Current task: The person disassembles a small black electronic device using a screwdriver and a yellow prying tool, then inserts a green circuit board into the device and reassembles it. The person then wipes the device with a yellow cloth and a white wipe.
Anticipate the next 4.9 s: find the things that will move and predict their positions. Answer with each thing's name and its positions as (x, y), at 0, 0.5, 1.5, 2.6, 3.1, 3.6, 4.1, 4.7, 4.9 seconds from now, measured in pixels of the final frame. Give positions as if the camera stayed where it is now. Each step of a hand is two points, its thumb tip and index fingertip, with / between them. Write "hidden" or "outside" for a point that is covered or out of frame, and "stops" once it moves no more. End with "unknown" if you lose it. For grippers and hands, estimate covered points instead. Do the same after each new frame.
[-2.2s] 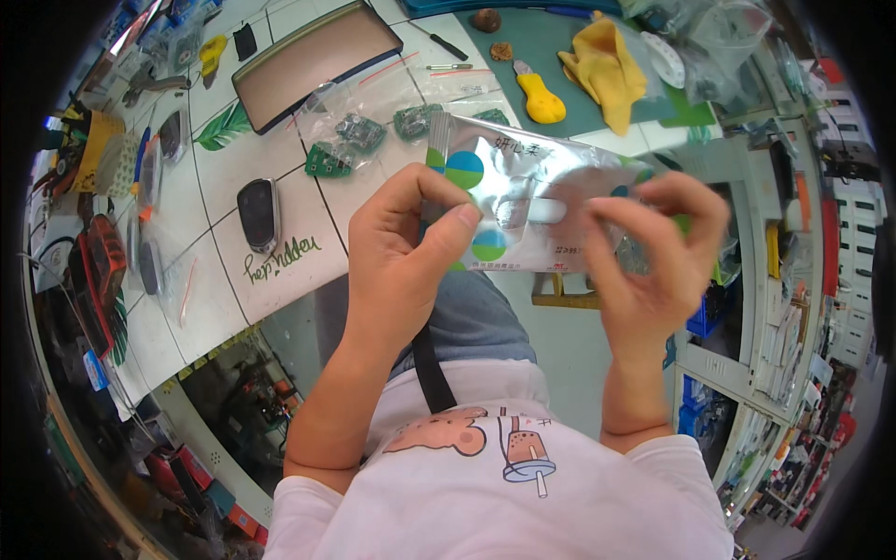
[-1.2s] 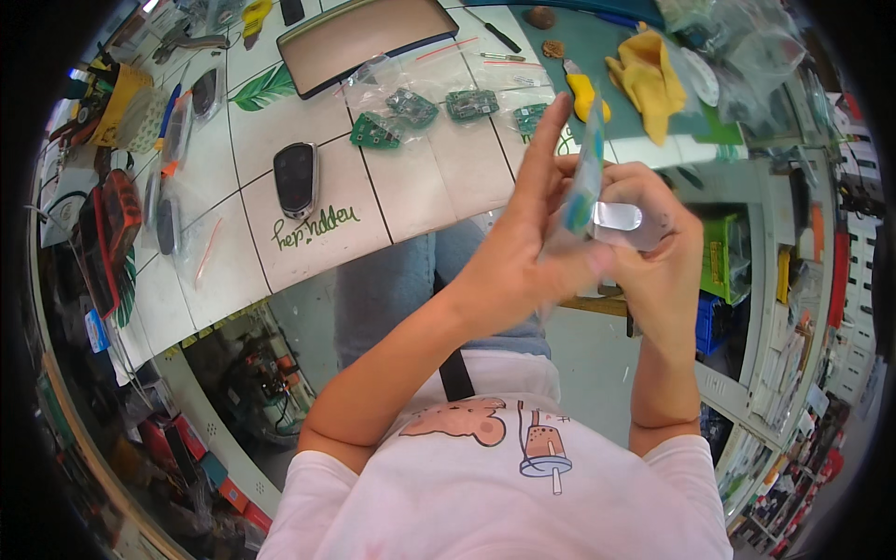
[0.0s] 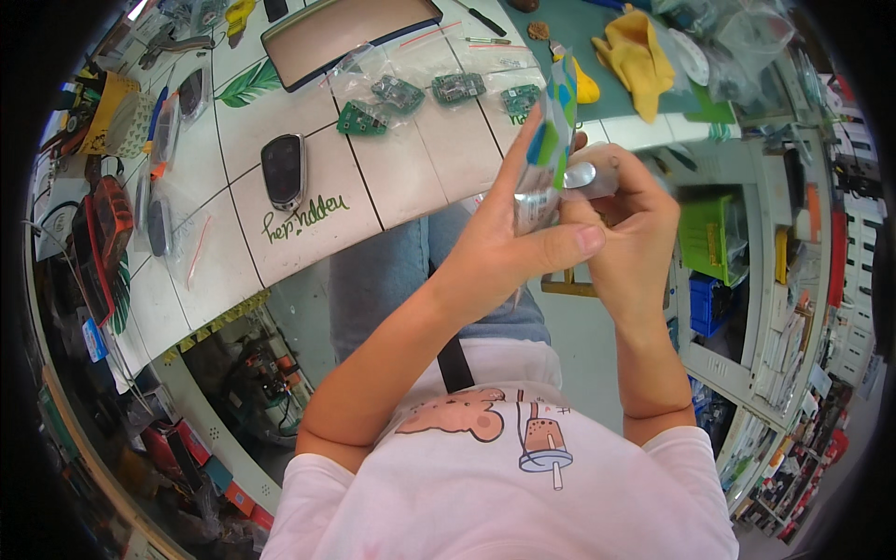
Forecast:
silver wet wipe packet with blue and green dots: (543, 175) (536, 163) (503, 166) (505, 153) (532, 172) (581, 139) (632, 191) (600, 183) (557, 186)
white wipe: hidden hidden (571, 179) (616, 152) (610, 224) (648, 303) (625, 295) (586, 267) (576, 260)
left hand: (580, 228)/(560, 136) (546, 175)/(556, 130) (426, 95)/(531, 113) (463, 116)/(517, 114) (518, 113)/(528, 119) (495, 63)/(516, 59) (562, 109)/(561, 124) (529, 142)/(517, 124) (523, 182)/(549, 146)
right hand: (561, 190)/(571, 176) (548, 189)/(550, 168) (568, 208)/(593, 184) (696, 145)/(678, 144) (631, 211)/(633, 192) (664, 269)/(653, 222) (708, 245)/(694, 212) (651, 226)/(636, 210) (606, 206)/(588, 199)

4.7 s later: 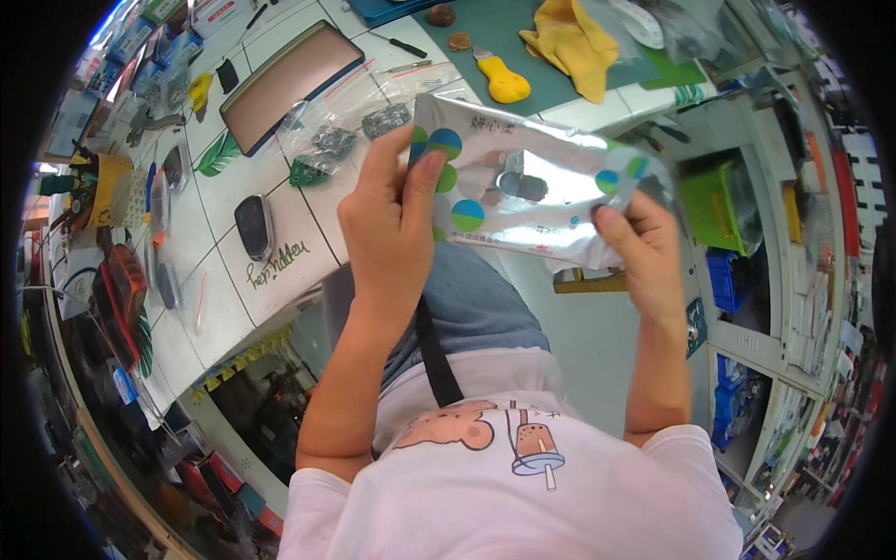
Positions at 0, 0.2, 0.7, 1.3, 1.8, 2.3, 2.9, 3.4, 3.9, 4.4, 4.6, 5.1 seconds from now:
silver wet wipe packet with blue and green dots: (529, 182) (507, 192) (503, 173) outside hidden hidden hidden hidden hidden hidden hidden hidden
white wipe: (546, 268) (539, 263) (555, 248) (672, 80) (673, 134) (570, 238) (528, 200) (497, 181) (476, 194) (474, 167) (452, 168) (461, 158)
black car key fob: (255, 228) (255, 228) (255, 228) (255, 228) (259, 227) (432, 186) (429, 188) (427, 186) (428, 182) (425, 191) (419, 203) (426, 189)
left hand: (440, 161)/(429, 146) (456, 198)/(466, 159) (501, 245)/(523, 189) (352, 253)/(330, 213) (284, 239)/(217, 214) (429, 212)/(412, 132) (426, 224)/(399, 149) (436, 223)/(391, 153) (432, 221)/(390, 154) (427, 220)/(390, 152) stops
right hand: (601, 213)/(585, 200) (560, 201)/(544, 198) (548, 199)/(538, 194) outside (715, 116)/(687, 72) (602, 230)/(577, 221) (526, 235)/(543, 219) (481, 231)/(475, 213) (464, 251)/(455, 238) (478, 210)/(472, 199) (463, 219)/(457, 207) (476, 205)/(472, 196)

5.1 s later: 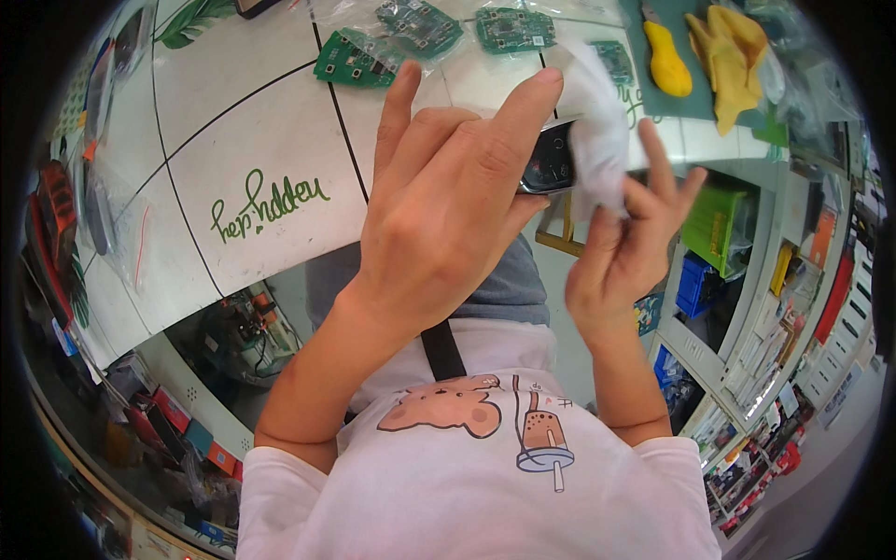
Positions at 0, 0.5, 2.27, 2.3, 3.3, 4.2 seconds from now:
white wipe: (599, 133) (576, 168) (572, 161) (569, 164) (573, 155) (666, 182)
black car key fob: (549, 158) (542, 157) (533, 183) (529, 186) (534, 171) (557, 155)
right hand: (597, 204)/(594, 187) (569, 239)/(564, 222) (579, 244)/(576, 230) (574, 245)/(570, 231) (570, 234)/(568, 213) (677, 239)/(678, 214)

